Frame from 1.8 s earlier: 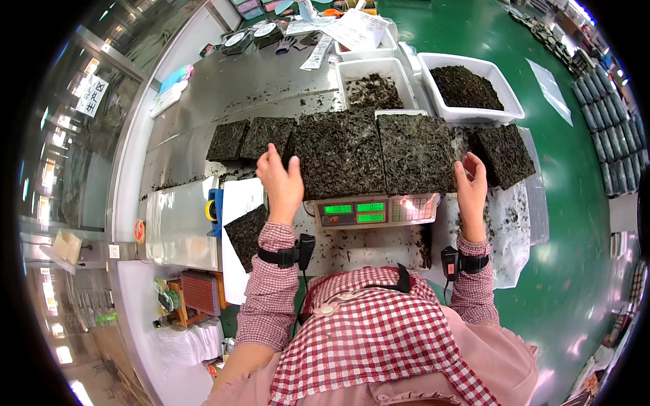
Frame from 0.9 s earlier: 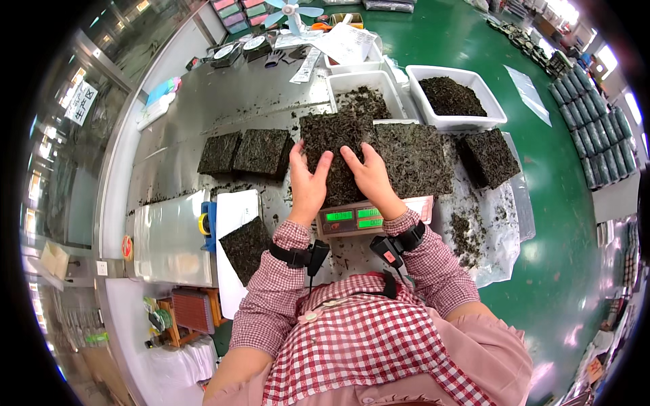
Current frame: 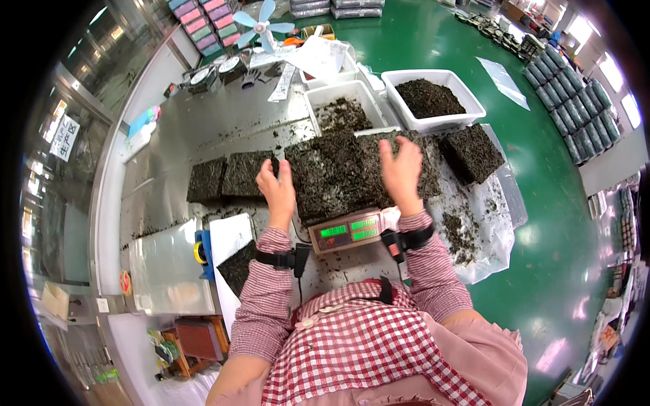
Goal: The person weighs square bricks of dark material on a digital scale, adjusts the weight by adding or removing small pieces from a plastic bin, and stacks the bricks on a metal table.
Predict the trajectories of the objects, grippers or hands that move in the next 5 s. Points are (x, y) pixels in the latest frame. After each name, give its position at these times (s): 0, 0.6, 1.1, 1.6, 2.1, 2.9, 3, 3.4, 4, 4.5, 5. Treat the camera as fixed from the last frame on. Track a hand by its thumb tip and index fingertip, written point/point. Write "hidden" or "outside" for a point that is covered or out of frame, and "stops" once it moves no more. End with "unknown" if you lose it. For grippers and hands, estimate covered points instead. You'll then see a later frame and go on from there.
stack of dark seaweed squares: (325, 177) (325, 177) (325, 172) (313, 181) (211, 170) stops
thin stack of dark seaweed squares: (398, 167) (418, 161) hidden hidden hidden hidden hidden hidden hidden hidden hidden
stack of dark seaweed squares: (471, 153) (471, 153) (471, 153) (471, 153) (471, 153) (474, 161) (477, 166) (488, 164) (286, 189) (268, 232) (249, 228)
left hand: (284, 162)/(269, 161) (257, 175)/(259, 179) (298, 166)/(278, 167) (295, 182)/(294, 177) (206, 174)/(207, 193) (216, 199)/(213, 201) (231, 198)/(222, 201) (422, 229)/(413, 196) (286, 237)/(280, 216) (237, 263)/(243, 249) (226, 255)/(240, 235)
right hand: (382, 145)/(401, 139) (440, 160)/(448, 150) (349, 165)/(372, 147) (337, 161)/(337, 165) (315, 148)/(316, 144) (474, 172)/(476, 177) (475, 177)/(479, 178) (485, 185)/(499, 176) (314, 243)/(316, 206) (366, 175)/(376, 158) (335, 238)/(324, 231)

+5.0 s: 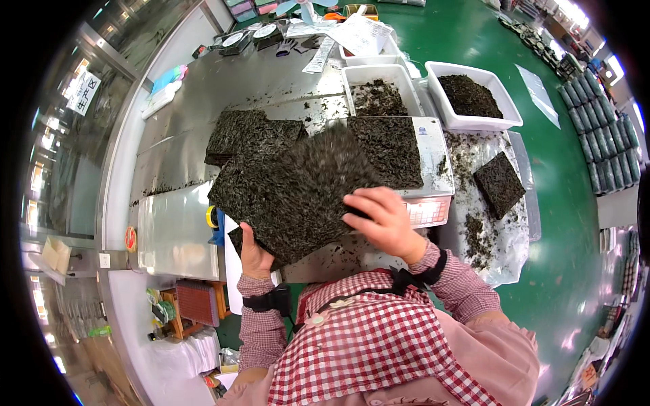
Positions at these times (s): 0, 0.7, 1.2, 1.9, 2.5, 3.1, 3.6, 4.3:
stack of dark seaweed squares: (269, 198) (286, 188) (279, 204) (264, 212) (322, 192) (333, 179) (288, 142) (279, 142)
dark seaweed square: (325, 183) (381, 156) hidden hidden hidden hidden hidden hidden
dark seaweed square: hidden hidden hidden (467, 147) (446, 153) stops
left hand: (242, 224)/(259, 204) (281, 242)/(282, 211) (246, 243)/(266, 223) (236, 246)/(238, 227) (292, 224)/(290, 205) (308, 209)/(312, 198) (317, 190)/(307, 180) (285, 177)/(278, 169)
right hand: (363, 223)/(353, 213) (308, 254)/(311, 195) (403, 152)/(418, 132) (499, 165)/(500, 154) (416, 176)/(413, 165) (409, 178)/(409, 160) (337, 208)/(337, 199) (385, 116)/(386, 107)

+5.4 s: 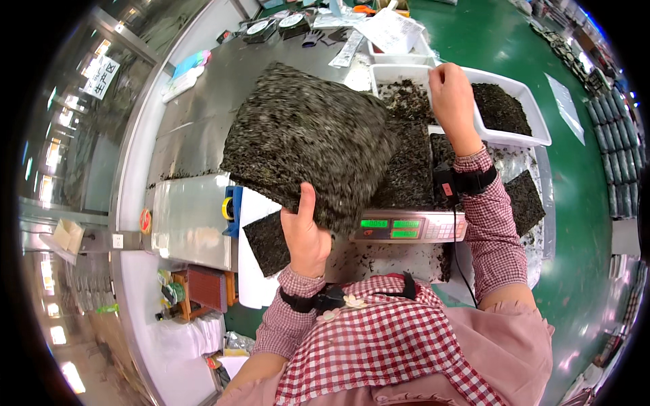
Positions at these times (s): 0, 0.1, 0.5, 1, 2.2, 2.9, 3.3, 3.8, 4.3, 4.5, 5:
stack of dark seaweed squares: (308, 145) (332, 150) (340, 178) (293, 191) (387, 163) (387, 163) (387, 163) (382, 161) (386, 156) (387, 157) (381, 157)
dark seaweed square: hidden hidden (506, 142) (461, 168) (469, 176) (462, 167) (474, 137) hidden hidden hidden hidden
left hand: (303, 184)/(302, 172) (314, 190)/(314, 176) (321, 223)/(307, 191) (263, 211)/(250, 196) (326, 160)/(330, 147) (334, 151)/(335, 149) (321, 146)/(335, 148) (358, 162)/(356, 154) (363, 204)/(357, 152) (366, 197)/(357, 149) (371, 162)/(335, 134)
right hand: (430, 68)/(438, 74) (419, 86)/(423, 80) (507, 159)/(489, 145) (493, 169)/(499, 159) (445, 158)/(438, 144) (491, 173)/(499, 173) (503, 162)/(502, 146) (411, 155)/(416, 159) (403, 200)/(418, 150) (396, 198)/(409, 159) (405, 166)/(427, 148)

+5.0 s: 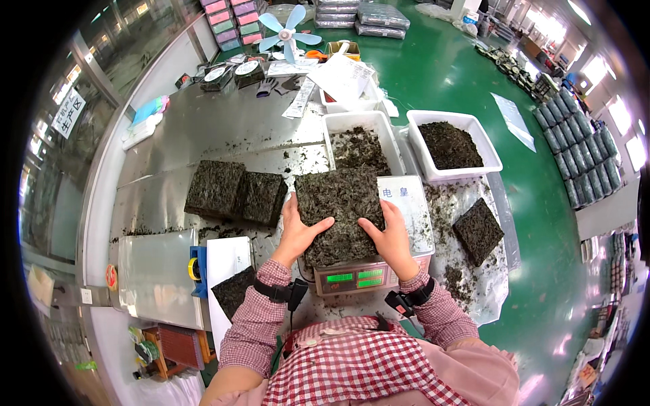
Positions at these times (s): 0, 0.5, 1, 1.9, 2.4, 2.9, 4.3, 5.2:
stack of dark seaweed squares: (340, 214) (337, 212) (342, 213) (302, 216) (282, 196) (262, 191) stops
dark seaweed square: (477, 231) (477, 231) (477, 231) (477, 231) (477, 231) (477, 231) (335, 217) (366, 222)
left hand: (331, 220)/(293, 194) (315, 213)/(286, 190) (297, 229)/(312, 222) (282, 216)/(293, 217) (265, 201)/(277, 206) (263, 203)/(263, 198) (332, 242)/(338, 228) (348, 250)/(344, 232)
right hand: (363, 221)/(383, 200) (370, 210)/(379, 194) (387, 208)/(381, 203) (349, 188)/(347, 181) (335, 198)/(334, 192) (457, 224)/(460, 219) (436, 264)/(437, 247) (422, 232)/(413, 221)

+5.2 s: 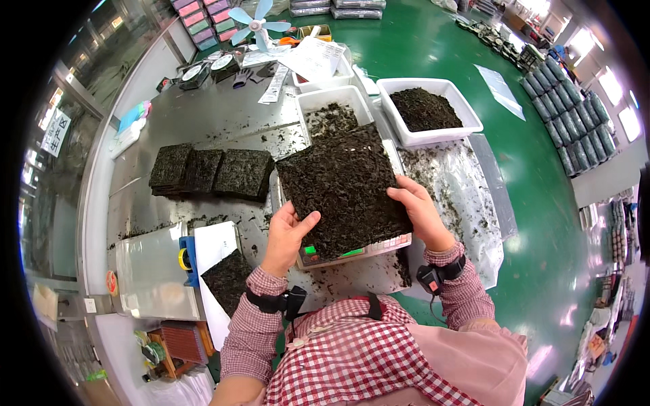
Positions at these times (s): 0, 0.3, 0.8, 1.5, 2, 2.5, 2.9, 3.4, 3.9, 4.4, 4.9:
dark seaweed square: (343, 192) (317, 203) (297, 215) (322, 194) (335, 191) (335, 191) (335, 191) hidden hidden hidden hidden
dark seaweed square: (226, 280) (226, 280) (226, 280) (226, 280) (235, 282) (215, 260) (267, 195) (322, 194) (314, 180) (315, 185) (385, 224)
left hand: (316, 214)/(313, 198) (293, 228)/(288, 220) (269, 238)/(263, 232) (286, 204)/(304, 197) (237, 289)/(210, 291) (218, 287)/(213, 282) (259, 238)/(243, 224) (294, 202)/(274, 195) (293, 205)/(262, 181) (298, 209)/(266, 184) (332, 242)/(298, 225)
right hand: (392, 189)/(383, 180) (356, 162)/(356, 156) (348, 111)/(349, 109) (356, 191)/(362, 174) (386, 200)/(380, 188) (399, 254)/(398, 247) (392, 234)/(392, 223) (349, 192)/(362, 176) (339, 199)/(347, 169) (367, 201)/(380, 173) (420, 228)/(432, 213)

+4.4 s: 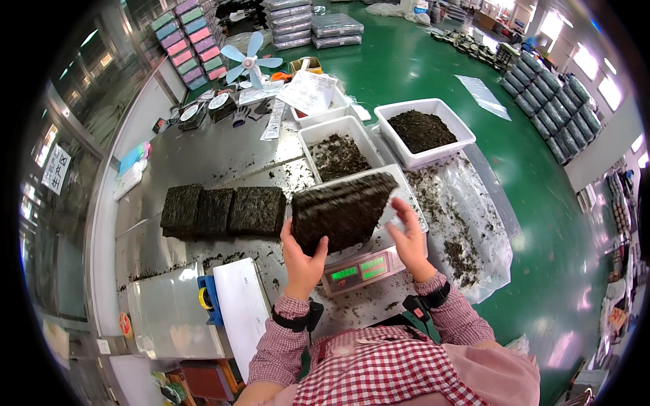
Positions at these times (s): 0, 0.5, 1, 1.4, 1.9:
dark seaweed square: (340, 213) (520, 270) (501, 293) (338, 235) (359, 223)
left hand: (325, 238)/(291, 217) (364, 263)/(336, 250) (354, 281)/(343, 269) (314, 257)/(271, 242) (304, 228)/(269, 217)
right hand: (386, 223)/(395, 196) (446, 236)/(455, 221) (422, 252)/(428, 247) (377, 115)/(376, 112) (472, 258)/(478, 247)

